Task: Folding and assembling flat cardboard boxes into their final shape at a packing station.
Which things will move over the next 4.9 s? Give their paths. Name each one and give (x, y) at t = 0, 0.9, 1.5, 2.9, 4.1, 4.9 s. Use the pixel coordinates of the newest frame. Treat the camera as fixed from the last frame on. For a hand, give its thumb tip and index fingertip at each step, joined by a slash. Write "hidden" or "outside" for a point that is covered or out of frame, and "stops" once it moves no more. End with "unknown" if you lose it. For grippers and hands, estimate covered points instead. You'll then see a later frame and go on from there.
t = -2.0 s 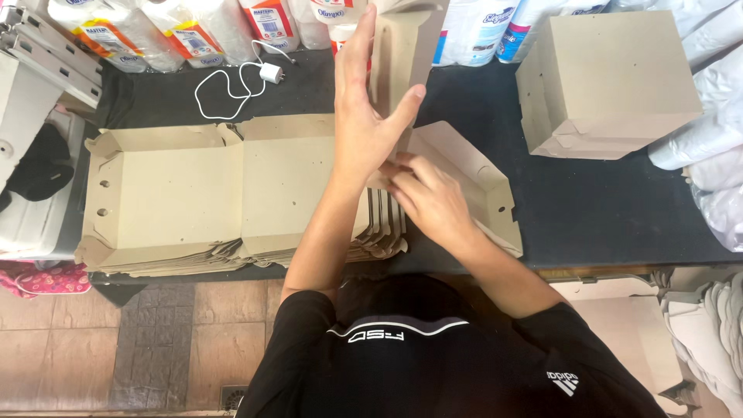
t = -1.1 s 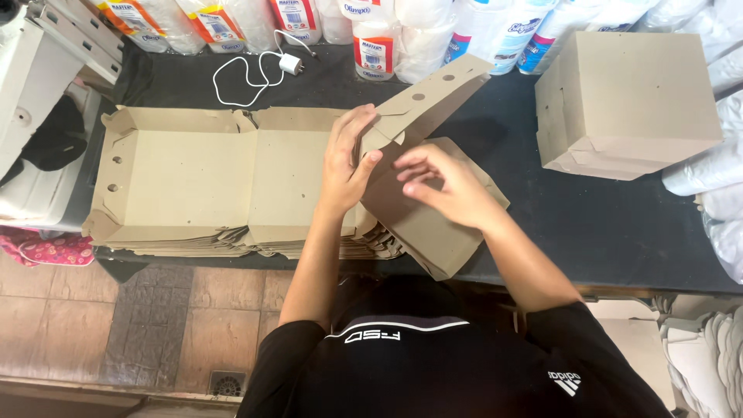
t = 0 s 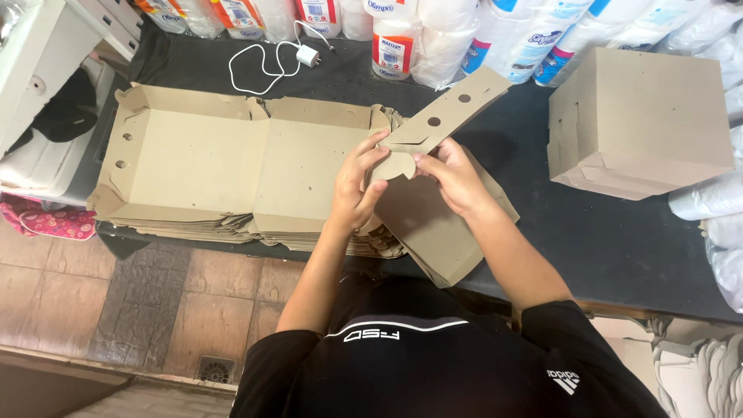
brown cardboard pizza box: (432, 176) (433, 187) (436, 188) (434, 189) (422, 194) (423, 196)
left hand: (386, 183)/(390, 147) (384, 192)/(375, 155) (387, 183)/(367, 144) (363, 188)/(367, 160) (350, 200)/(334, 175) (350, 198)/(336, 174)
right hand: (413, 158)/(411, 142) (489, 118)/(457, 120) (457, 143)/(446, 139) (490, 132)/(519, 103) (482, 100)/(457, 97) (460, 127)/(439, 125)

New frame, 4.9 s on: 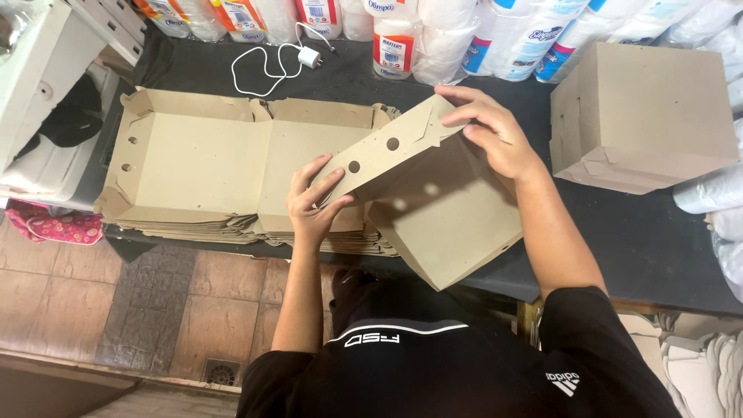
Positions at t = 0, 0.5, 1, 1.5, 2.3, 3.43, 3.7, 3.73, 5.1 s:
brown cardboard pizza box: (427, 192) (427, 192) (428, 191) (430, 188) (438, 184) (433, 170) (436, 168) (437, 168) (447, 146)
left hand: (355, 196)/(340, 171) (357, 197)/(345, 171) (361, 194)/(347, 168) (371, 191)/(358, 167) (364, 184)/(368, 161) (358, 158)/(350, 131) (370, 162)/(360, 132) (373, 164)/(364, 134) (396, 185)/(369, 149)
right hand: (464, 121)/(442, 120) (462, 115)/(445, 106) (449, 134)/(437, 97) (444, 136)/(448, 83) (470, 132)/(471, 83) (550, 211)/(521, 201) (554, 211)/(536, 188) (553, 210)/(539, 186) (536, 187)/(547, 169)

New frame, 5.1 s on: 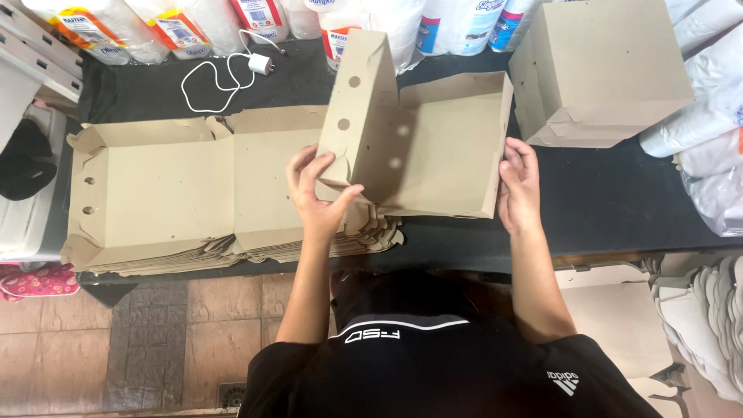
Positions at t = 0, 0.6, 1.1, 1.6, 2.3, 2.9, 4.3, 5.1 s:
brown cardboard pizza box: (409, 137) (428, 131) (424, 132) (427, 136) (396, 163) (394, 144) (551, 127) (622, 93)
left hand: (364, 185)/(329, 153) (420, 199)/(422, 174) (444, 222)/(430, 169) (407, 191)/(383, 155) (371, 229)/(395, 222) (356, 210)/(333, 190) (434, 179)/(453, 173) (557, 131)/(540, 104)
right hand: (504, 163)/(511, 142) (468, 164)/(484, 129) (461, 161)/(476, 133) (453, 167)/(452, 149) (491, 152)/(464, 149) (450, 177)/(465, 146) (514, 211)/(512, 192) (593, 165)/(599, 172)

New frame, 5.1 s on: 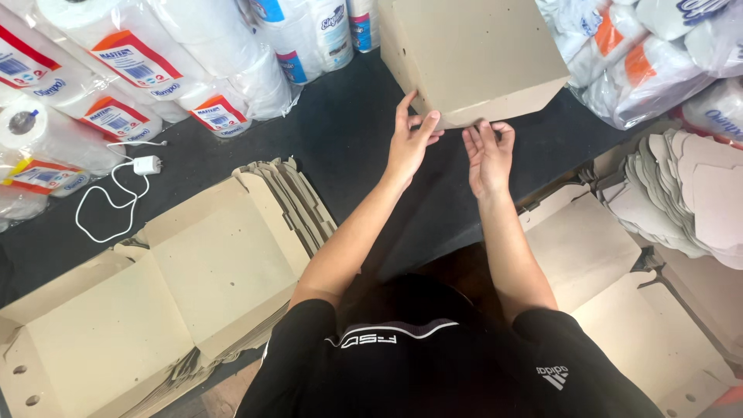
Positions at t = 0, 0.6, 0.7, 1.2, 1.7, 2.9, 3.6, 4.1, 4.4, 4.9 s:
brown cardboard pizza box: (476, 52) (480, 33) (479, 28) stops
brown cardboard pizza box: (171, 298) (171, 298) (171, 298) (171, 298) (171, 298) (171, 298) (169, 296) (143, 316) (148, 316) (141, 321)
left hand: (436, 113)/(414, 92) (450, 103)/(428, 71) (449, 104)/(429, 72) (440, 124)/(429, 92) (389, 156)/(382, 135) (296, 316)/(294, 288) (272, 293)/(278, 289) (241, 300)/(245, 295) (249, 315)/(255, 307) (243, 320)/(239, 311)
right hand: (486, 123)/(494, 125) (470, 94)/(486, 78) (470, 91)/(487, 75) (460, 104)/(477, 88) (400, 141)/(401, 133) (319, 248)/(316, 239) (323, 265)/(321, 250) (292, 279)/(296, 231) (280, 255)/(273, 224) (294, 261)/(285, 216)

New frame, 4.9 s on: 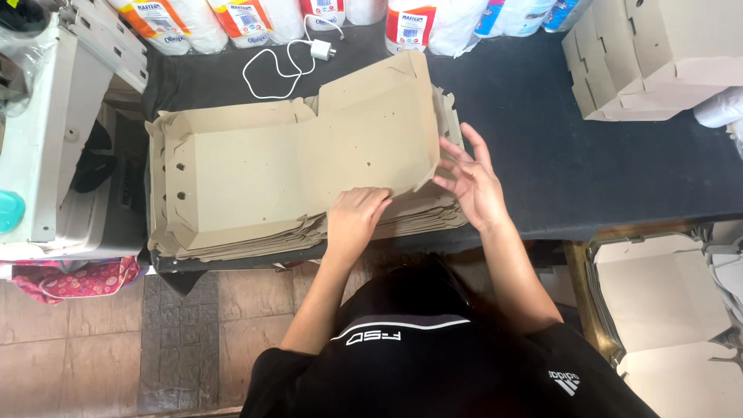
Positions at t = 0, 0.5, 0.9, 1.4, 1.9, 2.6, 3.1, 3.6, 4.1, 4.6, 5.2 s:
brown cardboard pizza box: (302, 165) (312, 156) (308, 153) (334, 172) (333, 174) (324, 173) (297, 169) (283, 166) (285, 151) (306, 111) (406, 110)
left hand: (389, 200)/(388, 192) (345, 206)/(342, 203) (354, 206)/(355, 199) (386, 202)/(382, 202) (380, 197)/(381, 203) (379, 217)/(372, 201) (294, 215)/(287, 201) (277, 219)/(245, 204) (235, 216)/(245, 217) (259, 188)/(269, 193) (356, 163)/(359, 169)
right hand: (462, 167)/(465, 127) (449, 179)/(449, 153) (473, 188)/(472, 154) (509, 167)/(497, 144) (499, 160)/(497, 142) (490, 165)/(485, 144) (442, 182)/(427, 148) (431, 178)/(418, 135) (454, 171)/(457, 128) (483, 176)/(477, 145) (571, 183)/(573, 144)

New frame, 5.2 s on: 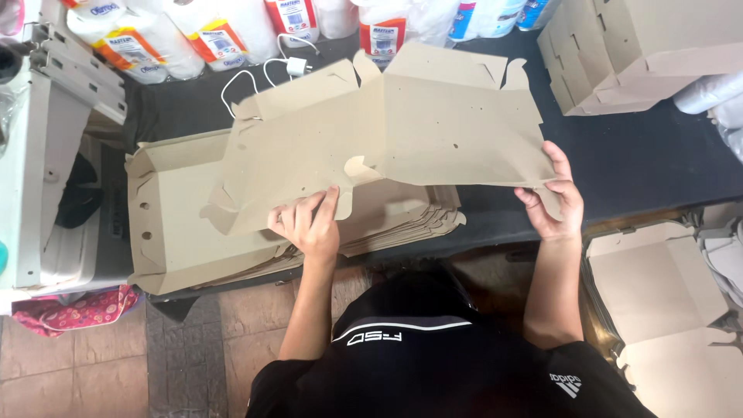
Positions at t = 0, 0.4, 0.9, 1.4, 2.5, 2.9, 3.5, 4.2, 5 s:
brown cardboard pizza box: (378, 125) (414, 145) (434, 143) (426, 143) (430, 144) (428, 148) (425, 150) (427, 144) (474, 131)
left hand: (331, 183)/(334, 189) (385, 190)/(392, 190) (454, 212)/(443, 185) (495, 194)/(493, 189) (503, 184)/(498, 182) (505, 197)/(502, 195) (499, 201)/(497, 200) (498, 200)/(498, 196) (475, 143)/(481, 130)
right hand: (550, 184)/(550, 145) (594, 178)/(605, 138) (583, 171)/(586, 141) (588, 171)/(586, 135) (559, 163)/(568, 128) (564, 97)/(557, 86) (560, 74)/(543, 81) (566, 81)/(565, 74) (622, 123)/(636, 89)

